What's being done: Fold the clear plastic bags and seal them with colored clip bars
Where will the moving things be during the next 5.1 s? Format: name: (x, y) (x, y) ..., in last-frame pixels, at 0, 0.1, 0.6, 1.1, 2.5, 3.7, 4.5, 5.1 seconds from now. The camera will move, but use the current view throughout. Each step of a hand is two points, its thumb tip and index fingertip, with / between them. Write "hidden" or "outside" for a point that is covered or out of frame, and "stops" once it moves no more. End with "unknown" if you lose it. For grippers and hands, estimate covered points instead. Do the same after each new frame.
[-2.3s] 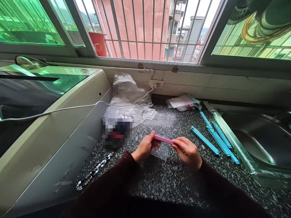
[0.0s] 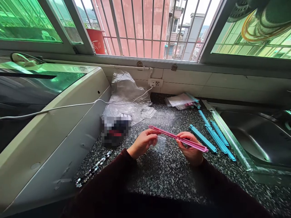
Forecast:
pink clip bar: (177, 138) (179, 137) (181, 135) (173, 140) (170, 139) (163, 137) stops
small clear plastic bag: (159, 144) (159, 143) (161, 141) (160, 142) (161, 143) (164, 141) (167, 144) (166, 143)
left hand: (159, 134)/(160, 134) (160, 135)/(161, 134) (160, 134)/(159, 137) (161, 133)/(158, 136) (162, 136)/(160, 139) (160, 134)/(158, 141) (165, 139)/(162, 142) (165, 141)/(162, 140)
right hand: (177, 140)/(180, 139) (179, 138)/(182, 138) (180, 137)/(182, 136) (174, 142)/(176, 141) (173, 144)/(168, 137) (175, 142)/(173, 137) (173, 140)/(173, 140) (173, 140)/(173, 138)

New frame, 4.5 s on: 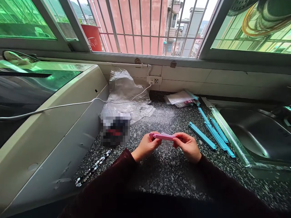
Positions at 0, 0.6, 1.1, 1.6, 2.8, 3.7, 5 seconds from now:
pink clip bar: (164, 137) (164, 136) (164, 136) (163, 137) (163, 138) (180, 103) (179, 99)
small clear plastic bag: (166, 142) (166, 141) (165, 141) (163, 140) (163, 141) (179, 105) (176, 100)
left hand: (164, 137)/(161, 140) (164, 139)/(161, 139) (163, 137)/(161, 137) (160, 133)/(157, 136) (160, 133)/(156, 139) (176, 107)/(176, 109) unknown
right hand: (173, 138)/(172, 138) (172, 138)/(173, 136) (172, 139)/(173, 137) (168, 144)/(169, 142) (168, 144)/(169, 144) (183, 109)/(183, 106) (140, 109)/(142, 111)

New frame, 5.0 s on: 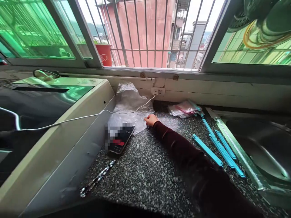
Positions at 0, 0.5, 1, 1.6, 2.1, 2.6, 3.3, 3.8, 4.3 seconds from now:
long clear plastic bag: (132, 122) (134, 116) (164, 126) (181, 141) (176, 145) (151, 165) (165, 161) (165, 179) (166, 198)
right hand: (143, 119)/(145, 121) (149, 110)/(150, 112) (186, 125)/(185, 129) (198, 151)/(198, 153) (176, 165)/(172, 162) (191, 153)/(188, 149) (184, 169)/(192, 174) (169, 166)/(172, 168) (166, 165)/(173, 168)

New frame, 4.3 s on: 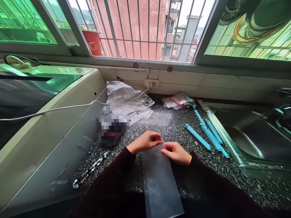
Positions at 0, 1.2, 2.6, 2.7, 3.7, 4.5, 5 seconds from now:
long clear plastic bag: (160, 180) (174, 145) (159, 151) (160, 151) (157, 162) (153, 167) (148, 160)
blue clip bar: (198, 137) hidden (196, 135) (196, 135) (172, 138) (167, 142) (162, 133)
left hand: (162, 142)/(161, 143) (170, 159)/(160, 160) (161, 133)/(161, 138) (161, 133)/(161, 137) (164, 139)/(164, 141) (165, 137)/(157, 143) (154, 127)/(153, 132)
right hand: (160, 152)/(167, 155) (188, 124)/(188, 126) (196, 137)/(198, 138) (196, 137)/(199, 137) (174, 140)/(172, 139) (171, 142)/(169, 143) (183, 133)/(182, 137)

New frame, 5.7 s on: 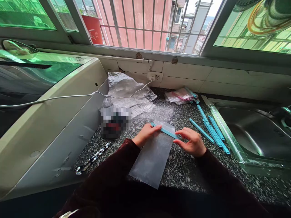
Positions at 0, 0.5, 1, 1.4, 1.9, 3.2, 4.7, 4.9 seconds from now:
long clear plastic bag: (153, 155) (155, 154) (157, 155) (158, 155) (160, 155) (159, 154) (159, 151) (159, 151)
blue clip bar: (168, 133) (169, 132) (169, 133) (168, 131) (169, 131) (170, 129) (185, 132) (186, 131)
left hand: (163, 126)/(158, 134) (152, 114)/(161, 132) (159, 121)/(161, 131) (158, 120)/(162, 132) (157, 121)/(162, 132) (158, 119)/(160, 132) (153, 118)/(158, 127) (152, 117)/(157, 126)
right hand: (174, 139)/(176, 135) (175, 137)/(177, 138) (174, 137)/(176, 138) (176, 136)/(175, 135) (177, 135)/(176, 134) (178, 134)/(177, 132) (189, 132)/(188, 130) (190, 132)/(189, 129)

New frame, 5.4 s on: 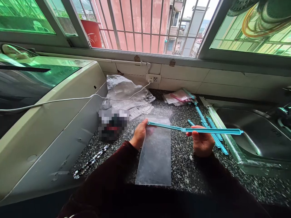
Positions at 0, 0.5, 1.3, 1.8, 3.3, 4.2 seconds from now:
blue clip bar: (184, 130) (183, 129) (179, 133) (190, 127) (180, 132) (179, 132)
left hand: (148, 118)/(152, 123) (147, 116)/(152, 124) (148, 116)/(152, 125) (160, 131)/(159, 133) (159, 127)/(153, 132) (160, 129)/(156, 134)
right hand: (193, 132)/(191, 127) (192, 130)/(190, 127) (178, 134)/(179, 132) (187, 127)/(188, 126) (181, 135)/(182, 131) (183, 135)/(183, 131)

